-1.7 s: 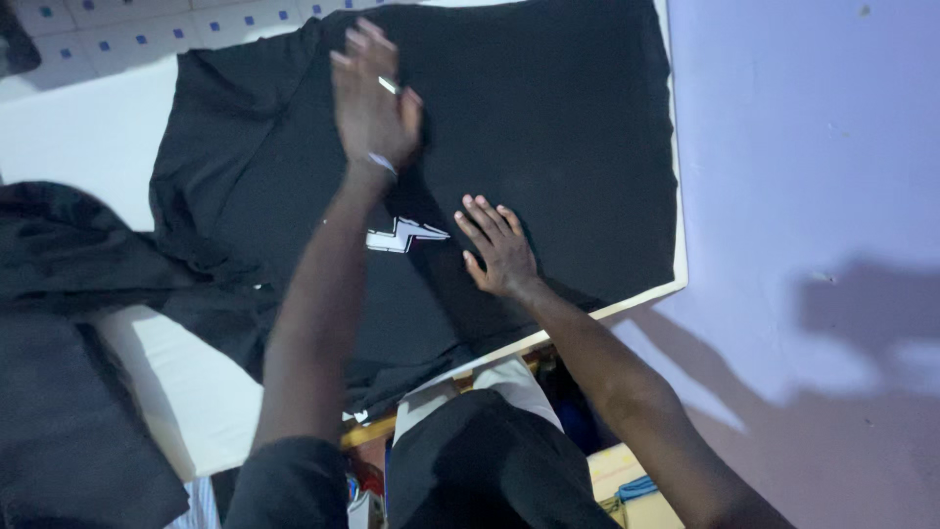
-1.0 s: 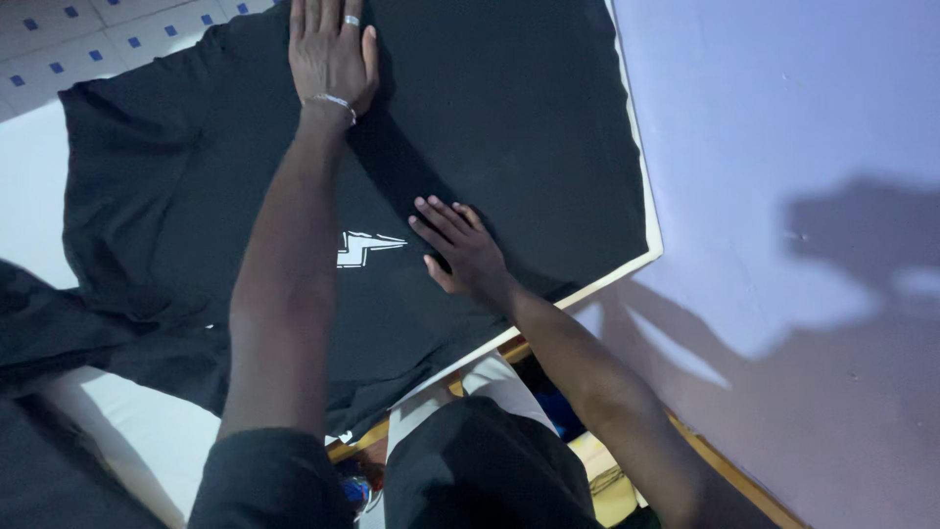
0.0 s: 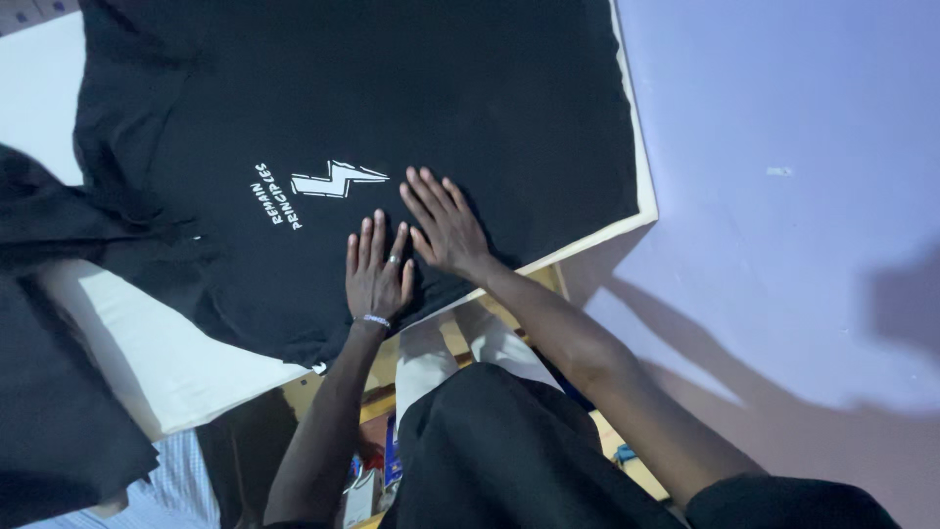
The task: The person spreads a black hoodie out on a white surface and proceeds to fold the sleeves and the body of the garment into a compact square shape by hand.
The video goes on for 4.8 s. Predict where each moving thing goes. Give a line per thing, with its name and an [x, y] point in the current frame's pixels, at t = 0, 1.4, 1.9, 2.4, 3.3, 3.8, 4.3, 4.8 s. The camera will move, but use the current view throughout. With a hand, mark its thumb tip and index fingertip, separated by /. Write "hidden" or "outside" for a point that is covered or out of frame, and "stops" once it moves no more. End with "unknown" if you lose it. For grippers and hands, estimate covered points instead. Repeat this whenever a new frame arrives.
left hand: [410, 261]/[401, 222] [454, 181]/[425, 143] [455, 185]/[429, 145] [458, 189]/[433, 149] [455, 191]/[431, 149] [455, 193]/[430, 151] [453, 195]/[429, 152] [449, 192]/[422, 148]
right hand: [413, 231]/[406, 186] [588, 154]/[611, 118] [534, 128]/[551, 80] [504, 114]/[511, 64] outside [471, 12]/outside [364, 32]/outside [311, 65]/[278, 8]

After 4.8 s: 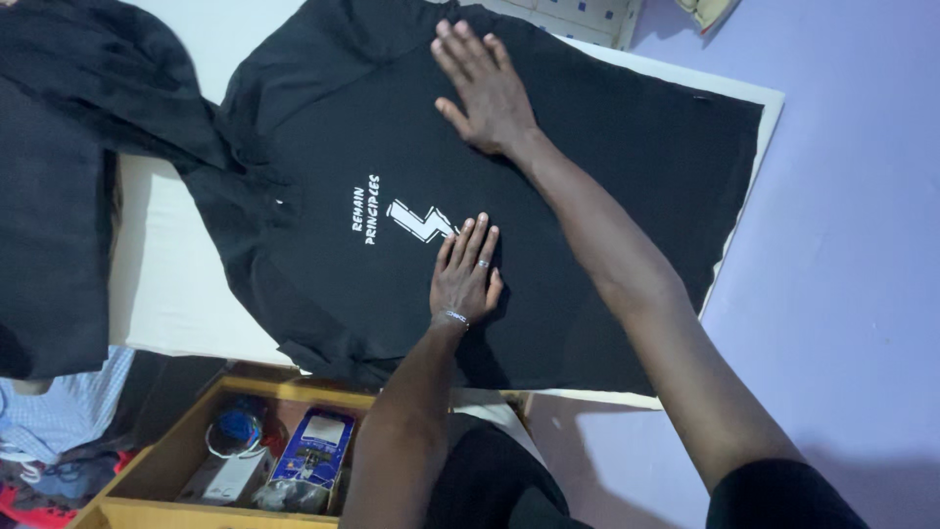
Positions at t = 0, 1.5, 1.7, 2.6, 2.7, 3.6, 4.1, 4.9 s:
left hand: [494, 273]/[492, 224] [280, 305]/[247, 272] [278, 325]/[248, 291] [360, 366]/[382, 357] [374, 360]/[391, 350] [364, 316]/[382, 314] [357, 316]/[364, 315] [333, 339]/[330, 330]
right hand: [437, 104]/[437, 44] [490, 293]/[515, 261] [428, 340]/[454, 307] [337, 418]/[328, 397] [336, 428]/[323, 404] [370, 365]/[364, 352] [394, 287]/[389, 259] [423, 315]/[429, 306]

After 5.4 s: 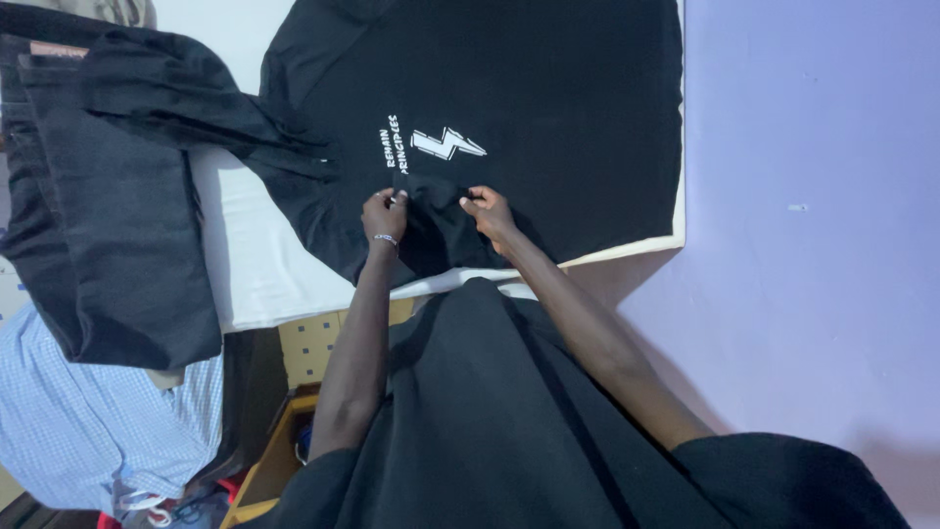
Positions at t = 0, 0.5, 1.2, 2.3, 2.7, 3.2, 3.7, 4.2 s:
black hoodie with white lightning print: [463, 121] [461, 110] [469, 119] [464, 103] [456, 112] [469, 108] [471, 108] [455, 99]
left hand: [403, 192]/[391, 191] [389, 150]/[382, 147] [375, 268]/[367, 265] [381, 118]/[372, 112] [386, 204]/[360, 213] [373, 272]/[356, 265] [359, 273]/[353, 262] [347, 258]/[339, 256]
right hand: [461, 201]/[463, 197] [463, 159]/[469, 149] [553, 236]/[554, 229] [608, 222]/[613, 203] [640, 201]/[649, 193] [652, 192]/[668, 185] [476, 165]/[486, 141] [388, 131]/[384, 91]

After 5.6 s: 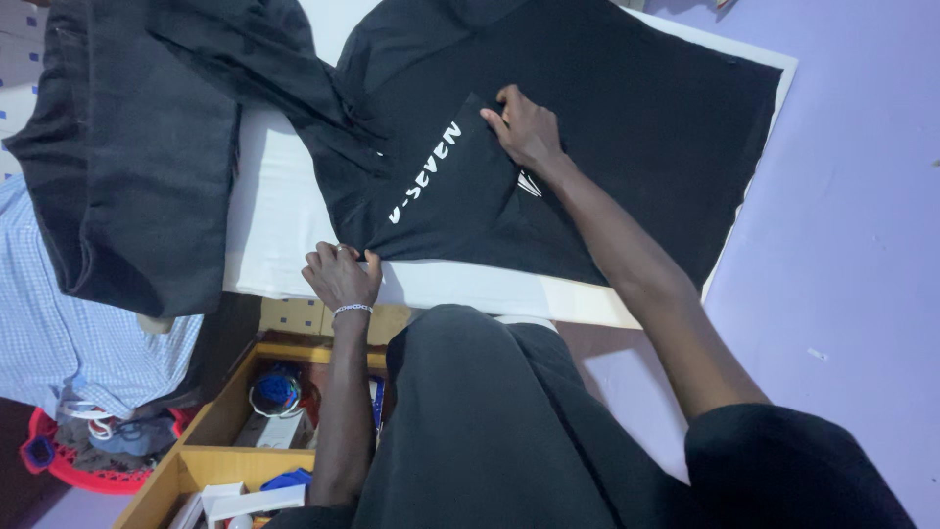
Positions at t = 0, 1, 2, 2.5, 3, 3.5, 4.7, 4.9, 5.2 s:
black hoodie with white lightning print: [536, 140] [528, 160] stops
left hand: [367, 253]/[355, 257] [453, 212]/[455, 182] [511, 227]/[516, 188] [511, 169]/[514, 124] [445, 266]/[439, 230] [386, 263]/[365, 230] [512, 262]/[526, 231] [519, 264]/[532, 230] [524, 260]/[538, 225]
right hand: [486, 110]/[499, 99] [484, 239]/[487, 212] [506, 237]/[510, 207] [503, 253]/[511, 219] [501, 253]/[508, 219] [502, 251]/[508, 217] [489, 294]/[508, 265] [559, 299]/[581, 273] [589, 298]/[608, 272]

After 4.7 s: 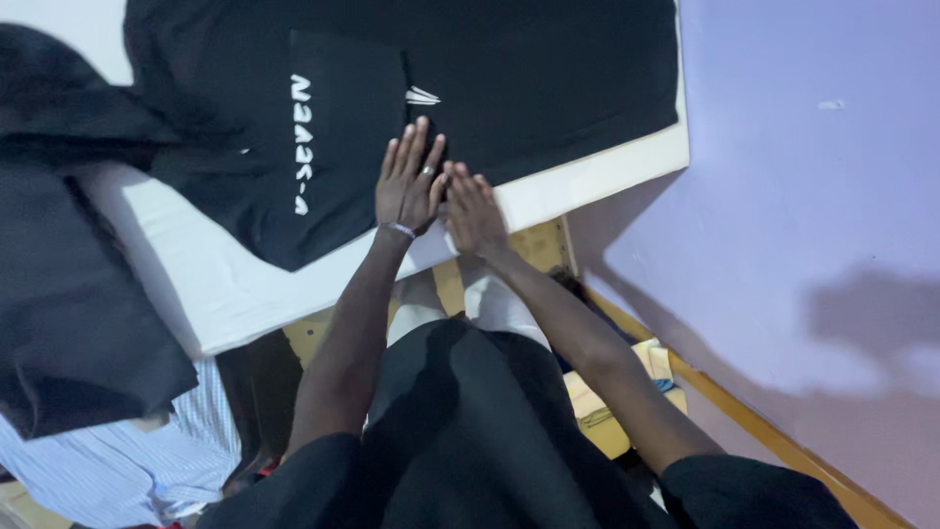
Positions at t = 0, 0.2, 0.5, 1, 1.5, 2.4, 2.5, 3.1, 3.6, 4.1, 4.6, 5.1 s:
black hoodie with white lightning print: [404, 81] [404, 81] [404, 81] [404, 81] [404, 81] [404, 81] [404, 81] [404, 81] [395, 22] [385, 6] outside [396, 27]
left hand: [444, 176]/[439, 134] [452, 174]/[446, 129] [455, 166]/[450, 121] [459, 160]/[454, 114] [448, 127]/[413, 89] [343, 133]/[294, 103] [341, 131]/[292, 100] outside outside outside outside outside
right hand: [445, 220]/[448, 180] [516, 190]/[526, 150] [548, 172]/[555, 134] [640, 121]/[669, 81] [603, 91]/[623, 47] [564, 85]/[572, 39] [564, 82]/[572, 35] outside outside outside outside [351, 7]/outside

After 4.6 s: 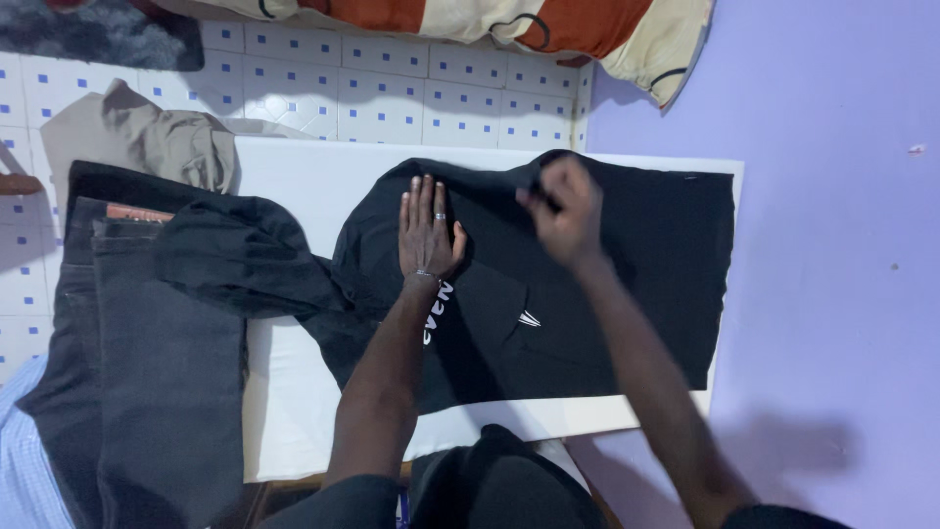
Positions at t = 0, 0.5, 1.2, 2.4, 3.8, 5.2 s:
black hoodie with white lightning print: [514, 279] [524, 300] [526, 299] [520, 300] [515, 323] [517, 316]
left hand: [458, 224]/[436, 182] [442, 227]/[406, 191] [453, 296]/[439, 288] [417, 268]/[400, 264] [485, 371]/[479, 361] [485, 364]/[474, 366]
right hand: [521, 194]/[542, 192] [512, 316]/[504, 299] [485, 356]/[478, 340] [520, 333]/[516, 307] [538, 328]/[530, 321] [771, 244]/[769, 239]

